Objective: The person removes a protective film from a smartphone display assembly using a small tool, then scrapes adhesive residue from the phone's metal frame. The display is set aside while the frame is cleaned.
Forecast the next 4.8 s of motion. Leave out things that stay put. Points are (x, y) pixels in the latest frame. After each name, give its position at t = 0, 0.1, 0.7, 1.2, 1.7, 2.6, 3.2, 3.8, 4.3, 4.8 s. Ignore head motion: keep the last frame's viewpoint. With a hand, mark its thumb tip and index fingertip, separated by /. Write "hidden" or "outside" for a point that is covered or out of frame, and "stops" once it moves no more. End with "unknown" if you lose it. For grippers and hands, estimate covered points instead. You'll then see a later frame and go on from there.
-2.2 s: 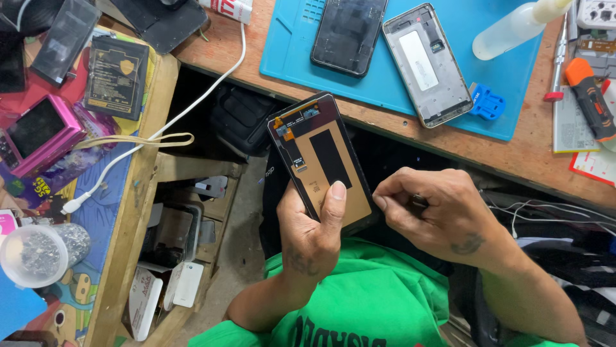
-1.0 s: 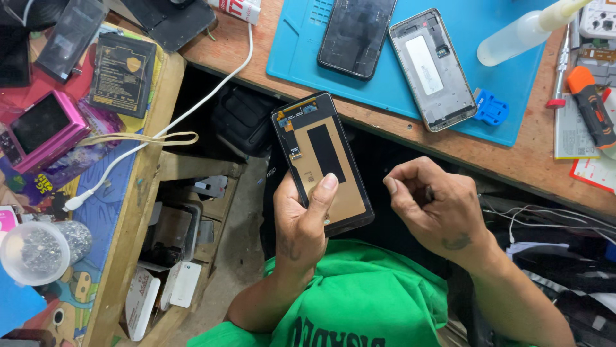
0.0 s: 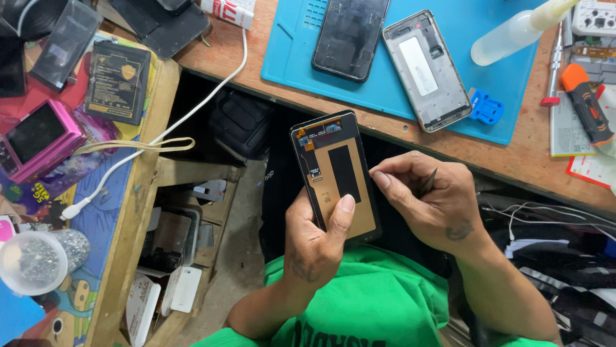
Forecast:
smartphone display assembly with copper-colored back: (336, 179) (337, 179) (344, 184) (358, 181) (334, 175) (353, 203) (362, 209) (366, 213) (362, 226) (372, 212)
metal tweezers: (427, 183) (427, 183) (427, 182) (400, 185) (424, 177) (457, 162) (460, 168) (403, 199) (472, 152) (542, 105)
left hand: (350, 200)/(354, 185) (351, 201)/(355, 190) (359, 207)/(363, 196) (362, 201)/(365, 191) (346, 195)/(348, 191) (358, 227)/(363, 210) (362, 234)/(365, 226) (368, 233)/(361, 235) (357, 246)/(360, 243) (367, 230)/(369, 228)
right hand: (382, 178)/(379, 174) (382, 177)/(381, 173) (380, 180)/(383, 180) (381, 183)/(389, 174) (409, 177)/(409, 191) (405, 151)/(399, 141) (407, 164)/(406, 152) (402, 187)/(413, 181) (439, 178)/(435, 179) (526, 116)/(542, 91)

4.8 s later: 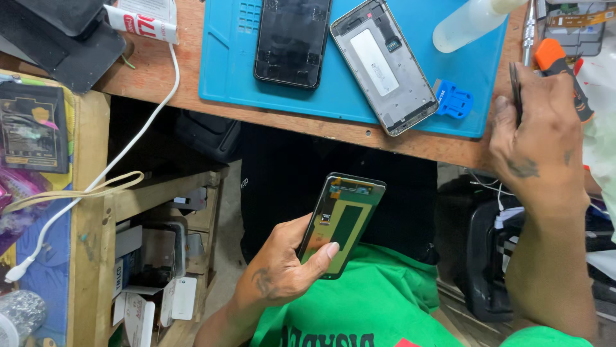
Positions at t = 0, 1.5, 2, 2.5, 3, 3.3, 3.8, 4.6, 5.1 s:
smartphone display assembly with copper-colored back: (341, 225) (290, 192) (276, 204) (280, 241) (294, 248) (288, 238) (281, 211) (266, 225) (267, 233)
metal tweezers: (516, 94) (507, 109) stops
left hand: (335, 246)/(339, 241) (290, 183)/(289, 138) (282, 190)/(272, 147) (309, 229)/(276, 184) (319, 235)/(287, 195) (311, 227)/(289, 187) (293, 197)/(283, 155) (285, 208)/(266, 171) (288, 215)/(270, 176)
right hand: (502, 101)/(519, 71) (370, 207)/(358, 197) (364, 213)/(357, 208) (362, 214)/(357, 212) (363, 214)/(363, 216) (366, 217)/(366, 221) (365, 226)/(368, 229) (354, 219)/(347, 210) (353, 214)/(347, 211)

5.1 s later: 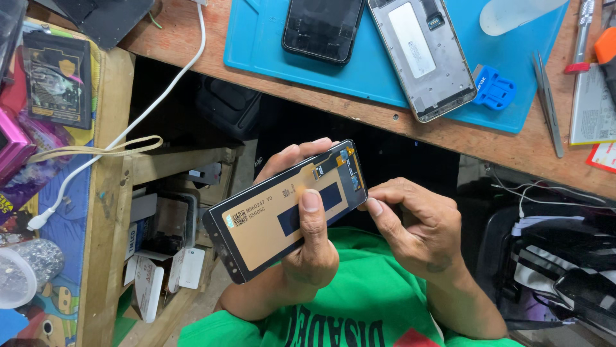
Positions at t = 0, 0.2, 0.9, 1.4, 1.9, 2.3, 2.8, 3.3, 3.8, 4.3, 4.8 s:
smartphone display assembly with copper-colored back: (287, 209) (289, 212) (297, 203) (303, 191) (301, 181) (284, 187) (281, 209) (292, 215) (295, 199) (291, 174) (277, 195)
left hand: (310, 192)/(295, 153) (315, 193)/(301, 153) (319, 188)/(311, 151) (321, 180)/(325, 141) (314, 171)/(320, 128) (302, 172)/(299, 128) (311, 189)/(300, 148) (321, 192)/(312, 151) (328, 190)/(316, 138) (311, 168)/(326, 135) (299, 174)/(303, 138)
right hand: (372, 202)/(367, 198) (372, 202)/(371, 202) (378, 211)/(380, 217) (384, 219)/(387, 224) (391, 222)/(390, 226) (406, 218)/(403, 226) (371, 210)/(364, 201) (371, 202)/(370, 201) (369, 208)/(374, 207) (375, 223)/(379, 224) (369, 203)/(363, 201)

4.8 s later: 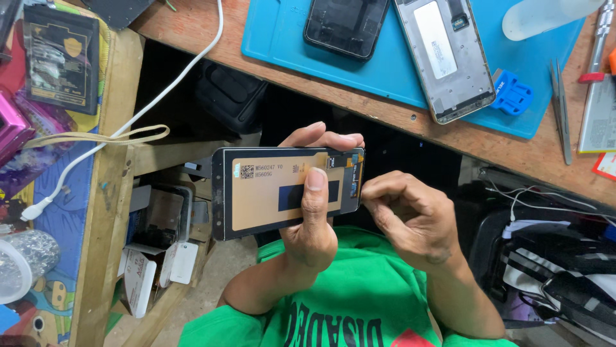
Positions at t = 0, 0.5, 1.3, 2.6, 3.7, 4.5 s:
smartphone display assembly with copper-colored back: (290, 191) (289, 205) (304, 199) (283, 185) (309, 201) (277, 183)
left hand: (314, 171)/(318, 133) (323, 173)/(319, 135) (330, 179)/(335, 143) (307, 169)/(313, 129) (336, 178)/(343, 142) (301, 164)/(309, 127)
right hand: (375, 203)/(370, 200) (363, 207)/(364, 200) (372, 214)/(376, 213) (367, 207)/(359, 199) (369, 211)/(373, 212) (379, 208)/(375, 196)

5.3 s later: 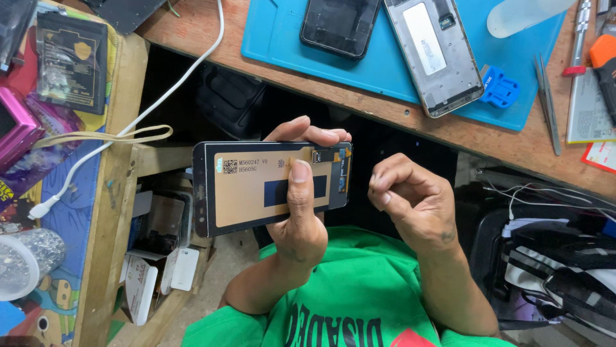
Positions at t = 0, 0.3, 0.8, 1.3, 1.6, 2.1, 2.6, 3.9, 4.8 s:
smartphone display assembly with copper-colored back: (273, 187) (275, 188) (277, 195) (276, 199) (274, 202) (275, 201) (298, 239) (293, 215) (274, 197)
left hand: (298, 164)/(305, 128) (300, 165)/(307, 128) (308, 170)/(312, 135) (307, 178)/(311, 141) (305, 180)/(309, 143) (307, 181)/(311, 142) (340, 201)/(335, 159) (326, 184)/(327, 155) (302, 175)/(303, 141)
right hand: (380, 195)/(380, 191) (423, 186)/(402, 218) (379, 200)/(378, 188) (398, 192)/(386, 195) (401, 188)/(390, 199) (380, 194)/(375, 192) (360, 211)/(355, 207) (362, 215)/(365, 213) (360, 199)/(354, 194)

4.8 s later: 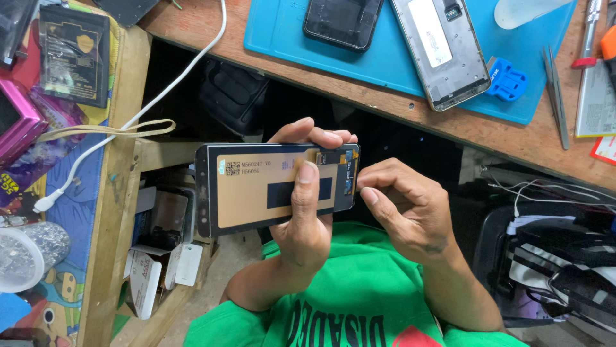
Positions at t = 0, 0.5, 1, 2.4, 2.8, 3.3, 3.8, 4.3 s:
smartphone display assembly with copper-colored back: (279, 188) (305, 224) (308, 211) (281, 172) (293, 190) (306, 199) (290, 191) (288, 169)
left hand: (308, 166)/(309, 131) (344, 191)/(342, 158) (343, 181)/(344, 148) (295, 160)/(308, 120) (322, 177)/(338, 145) (336, 181)/(350, 146) (310, 178)/(322, 143) (297, 157)/(323, 124)
right hand: (365, 192)/(359, 186) (366, 192)/(365, 195) (367, 192)/(373, 195) (376, 176)/(373, 162) (380, 170)/(381, 164) (381, 167)/(386, 163) (382, 162)/(387, 160) (384, 173)/(385, 172)

